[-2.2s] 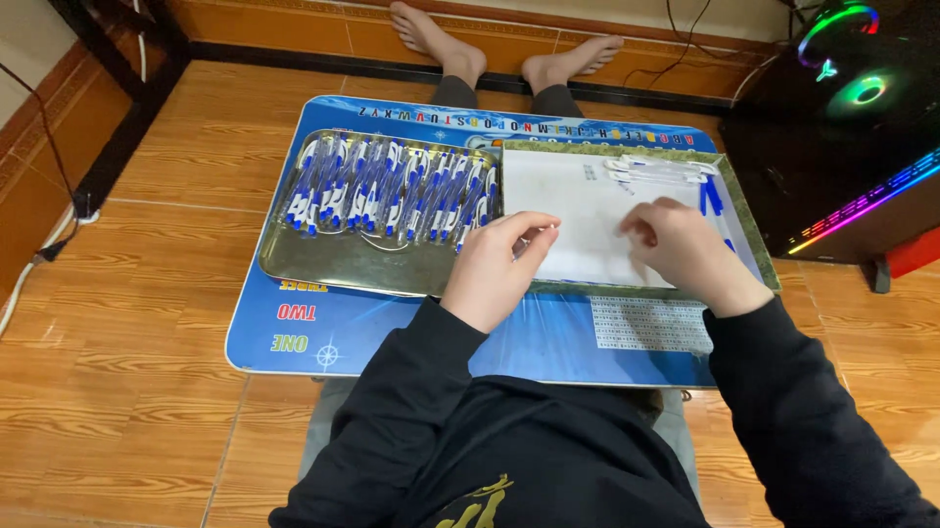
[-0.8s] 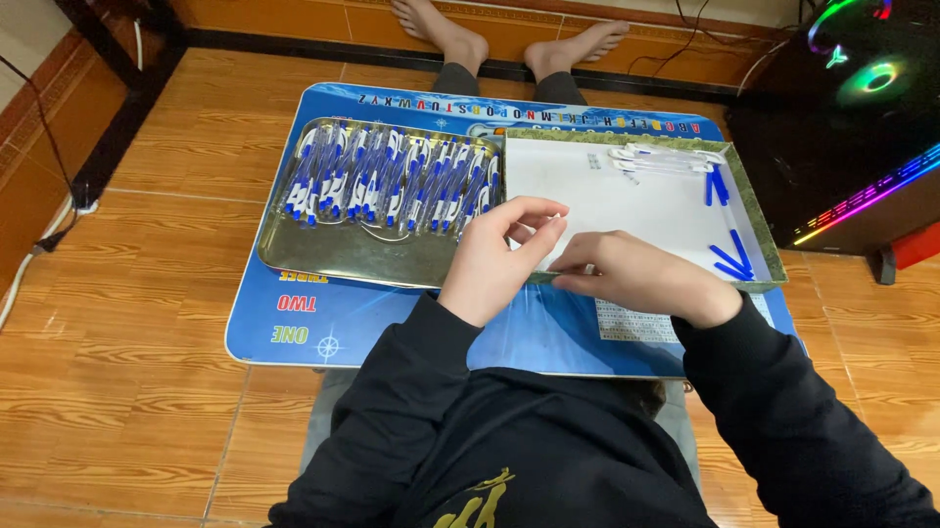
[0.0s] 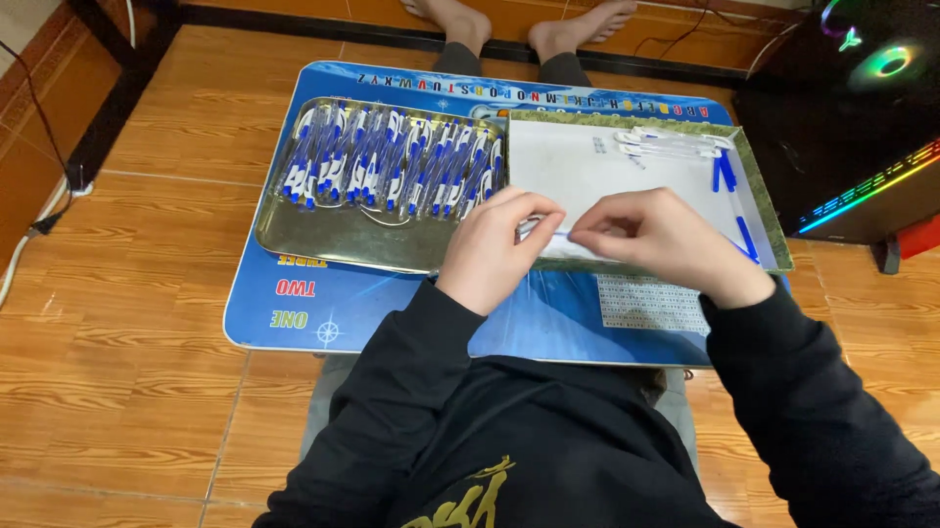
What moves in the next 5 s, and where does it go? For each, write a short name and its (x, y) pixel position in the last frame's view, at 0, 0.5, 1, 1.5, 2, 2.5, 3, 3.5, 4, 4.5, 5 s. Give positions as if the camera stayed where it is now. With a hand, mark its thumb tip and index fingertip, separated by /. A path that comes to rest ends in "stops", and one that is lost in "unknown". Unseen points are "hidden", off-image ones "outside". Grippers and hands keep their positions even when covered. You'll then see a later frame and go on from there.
clear pen barrel with white grip: (526, 229) (554, 239) (557, 242) (548, 220) (548, 219) (554, 220) (555, 225) (555, 227) (551, 188) (562, 197) (560, 192)
thin blue ink refill: (562, 233) (600, 235) (609, 226) hidden hidden hidden hidden hidden hidden hidden hidden
blue pen plunger: (733, 252) (733, 252) (733, 252) (732, 240) (731, 230) (641, 183) (624, 194) (617, 203) (561, 180) (573, 186) (577, 182)
left hand: (554, 218)/(562, 212) (585, 235)/(588, 240) (593, 238)/(599, 229) (576, 222)/(578, 196) (573, 220)/(582, 206) (585, 216)/(599, 208) (591, 219)/(599, 213) (595, 224)/(601, 217) (553, 190)/(571, 175) (576, 207)/(572, 176) (555, 193)/(583, 171)
right hand: (578, 246)/(569, 242) (616, 236)/(607, 257) (708, 245)/(701, 231) (752, 262)/(752, 268) (743, 244)/(743, 249) (637, 193)/(631, 187) (628, 189)/(615, 191) (623, 203)/(638, 195) (620, 192)/(599, 181) (608, 202)/(590, 205) (603, 206)/(584, 213)

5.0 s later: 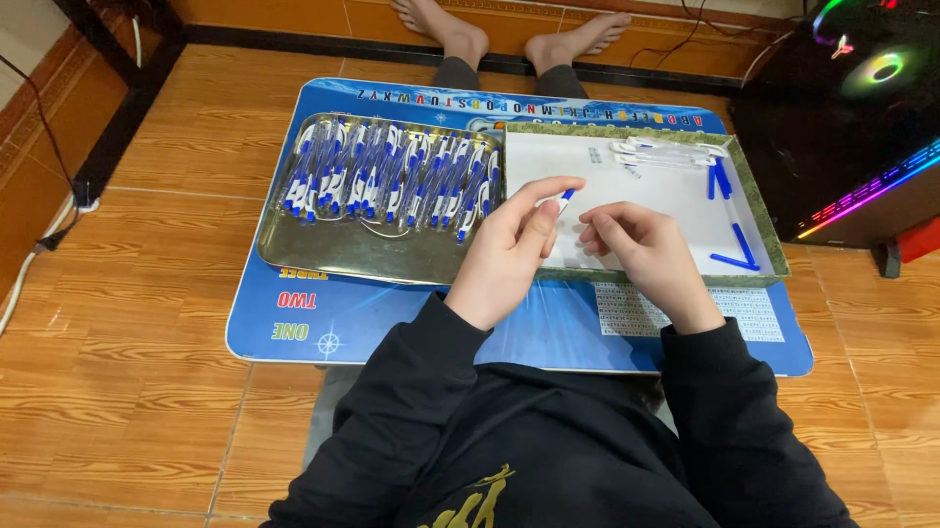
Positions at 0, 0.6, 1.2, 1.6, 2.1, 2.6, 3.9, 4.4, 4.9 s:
clear pen barrel with white grip: (552, 204) (378, 144) (284, 182) (290, 183) hidden hidden (286, 186) stops
clear pen barrel with white grip: hidden hidden hidden hidden hidden (658, 168) (587, 131) (490, 113) (447, 152)
left hand: (549, 204)/(575, 183) (390, 151)/(398, 154) (280, 173)/(276, 169) (297, 188)/(286, 180) (284, 186)/(280, 183) (273, 186)/(280, 181) (532, 194)/(537, 169) (494, 192)/(505, 173) (487, 186)/(505, 209)
right hand: (597, 216)/(579, 223) (595, 221)/(577, 225) (593, 224)/(577, 228) (591, 225)/(576, 230) (641, 185)/(635, 167) (667, 178)/(663, 159) (564, 160)/(563, 146) (525, 201)/(525, 171) (513, 188)/(511, 158)

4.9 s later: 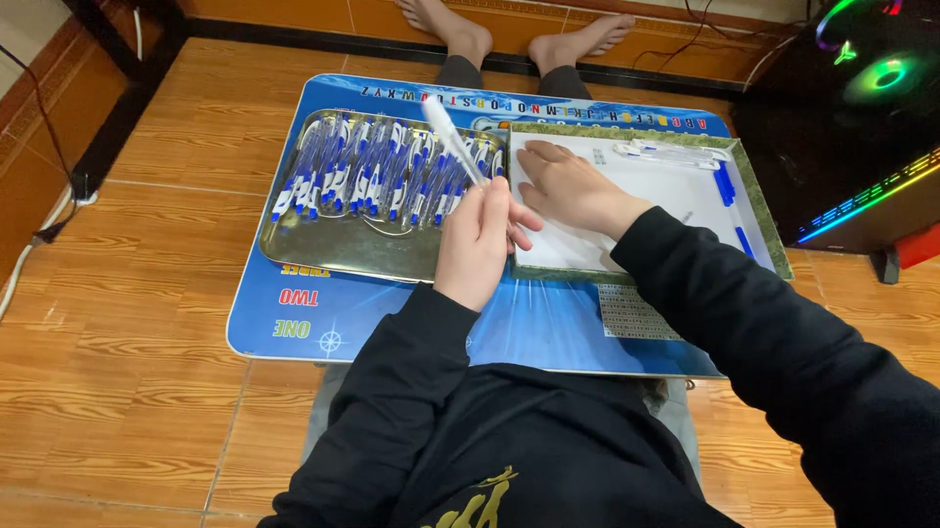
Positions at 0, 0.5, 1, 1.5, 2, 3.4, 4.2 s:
clear pen barrel with white grip: (458, 150) (513, 162) (513, 160) (515, 163) (513, 166) (539, 175) (572, 203)
small metal spring: hidden hidden hidden hidden (633, 154) hidden (612, 188)
left hand: (498, 185)/(515, 208) (514, 207)/(536, 202) (510, 194)/(540, 209) (509, 198)/(541, 211) (505, 192)/(533, 195) (534, 192)/(551, 143) (603, 200)/(610, 187)
right hand: (520, 188)/(518, 158) (509, 191)/(517, 180) (522, 256)/(510, 240) (535, 269)/(534, 267) (646, 154)/(643, 170) (617, 196)/(619, 193) (621, 192)/(610, 184)

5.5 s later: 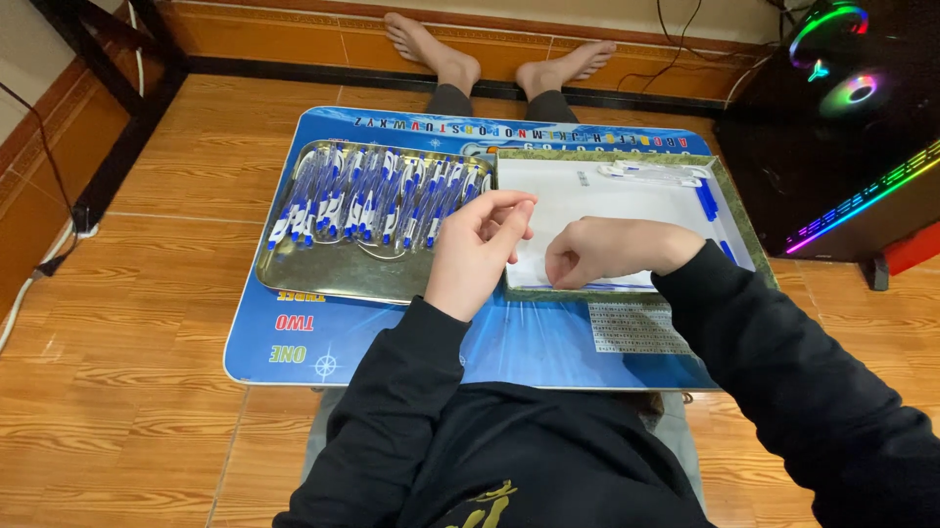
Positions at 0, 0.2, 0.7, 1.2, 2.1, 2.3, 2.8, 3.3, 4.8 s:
clear pen barrel with white grip: (496, 224) (499, 225) (512, 237) (516, 241) (515, 228) (511, 229) (516, 243) (525, 239) (496, 216)
thin blue ink refill: (555, 287) (555, 288) (558, 224) (561, 227) hidden hidden hidden hidden hidden
blue pen plunger: hidden hidden hidden hidden (712, 281) (711, 281) (626, 220) (591, 207) hidden
left hand: (529, 209)/(536, 199) (532, 212)/(539, 201) (543, 228)/(542, 222) (548, 236)/(548, 228) (534, 226)/(541, 215) (532, 226)/(537, 216) (552, 232)/(564, 230) (561, 232)/(565, 225) (512, 212)/(531, 200)
right hand: (556, 289)/(561, 286) (559, 291)/(565, 290) (585, 220)/(573, 221) (579, 218)/(565, 221) (727, 286)/(733, 284) (729, 284)/(732, 281) (617, 221)/(615, 197) (595, 196)/(621, 191) (614, 213)/(594, 219)

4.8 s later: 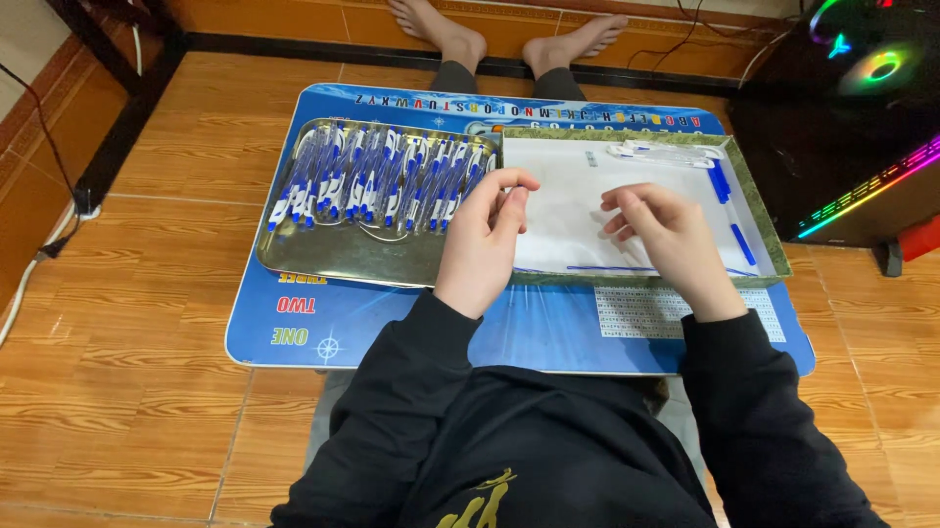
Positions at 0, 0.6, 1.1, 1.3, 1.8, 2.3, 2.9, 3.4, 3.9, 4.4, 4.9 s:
clear pen barrel with white grip: (501, 197) (435, 192) (436, 239) (374, 190) (326, 179) hidden hidden hidden hidden hidden hidden
left hand: (518, 192)/(538, 180) (460, 160)/(468, 190) (402, 146)/(408, 199) (332, 129)/(353, 143) (340, 180)/(341, 171) (353, 176)/(351, 171) (513, 236)/(521, 232) stops
right hand: (624, 194)/(603, 201) (608, 208)/(592, 214) (596, 219)/(585, 223) (596, 222)/(585, 225) (594, 224)/(584, 227) (591, 222)/(582, 223) (673, 195)/(677, 173) (678, 183)/(675, 172) (721, 176)/(717, 182) (671, 249)/(670, 254) (648, 189)/(652, 169)

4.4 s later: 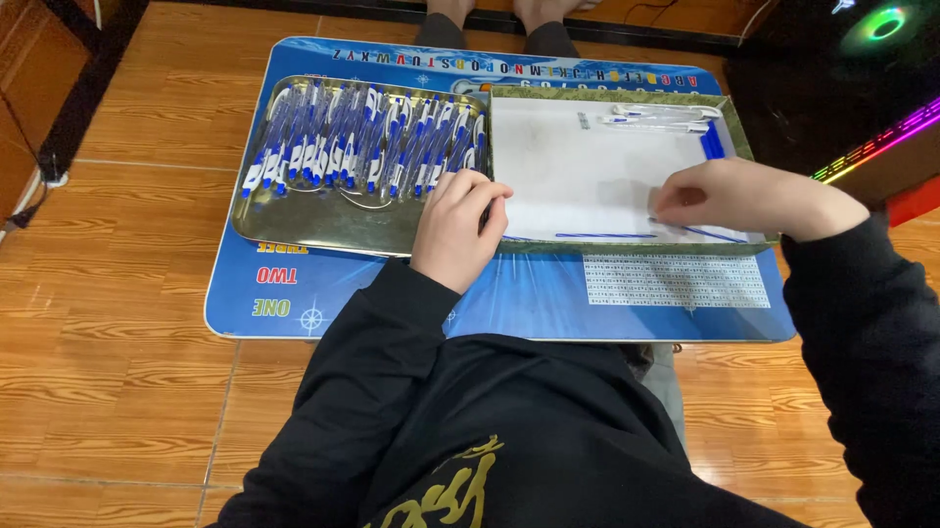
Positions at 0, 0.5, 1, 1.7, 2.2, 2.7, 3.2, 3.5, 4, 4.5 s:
clear pen barrel with white grip: (651, 123) (635, 119) (620, 116) (529, 122) (535, 169) (534, 173) (539, 162) (537, 165) (524, 155) (524, 153)
left hand: (498, 199)/(508, 197) (498, 199)/(508, 198) (502, 184)/(513, 179) (491, 156)/(516, 153) (508, 183)/(517, 180) (504, 183)/(518, 183) (501, 175)/(517, 172) (503, 174)/(519, 167) (491, 163)/(495, 154) (487, 162)/(491, 154)
right hand: (666, 214)/(664, 219) (644, 150)/(649, 129) (639, 141)/(629, 107) (575, 142)/(574, 143) (542, 125)/(549, 131) (522, 129)/(520, 126) (504, 111)/(498, 105) (504, 108)/(499, 101) (500, 110)/(497, 102) (497, 120)/(488, 101)

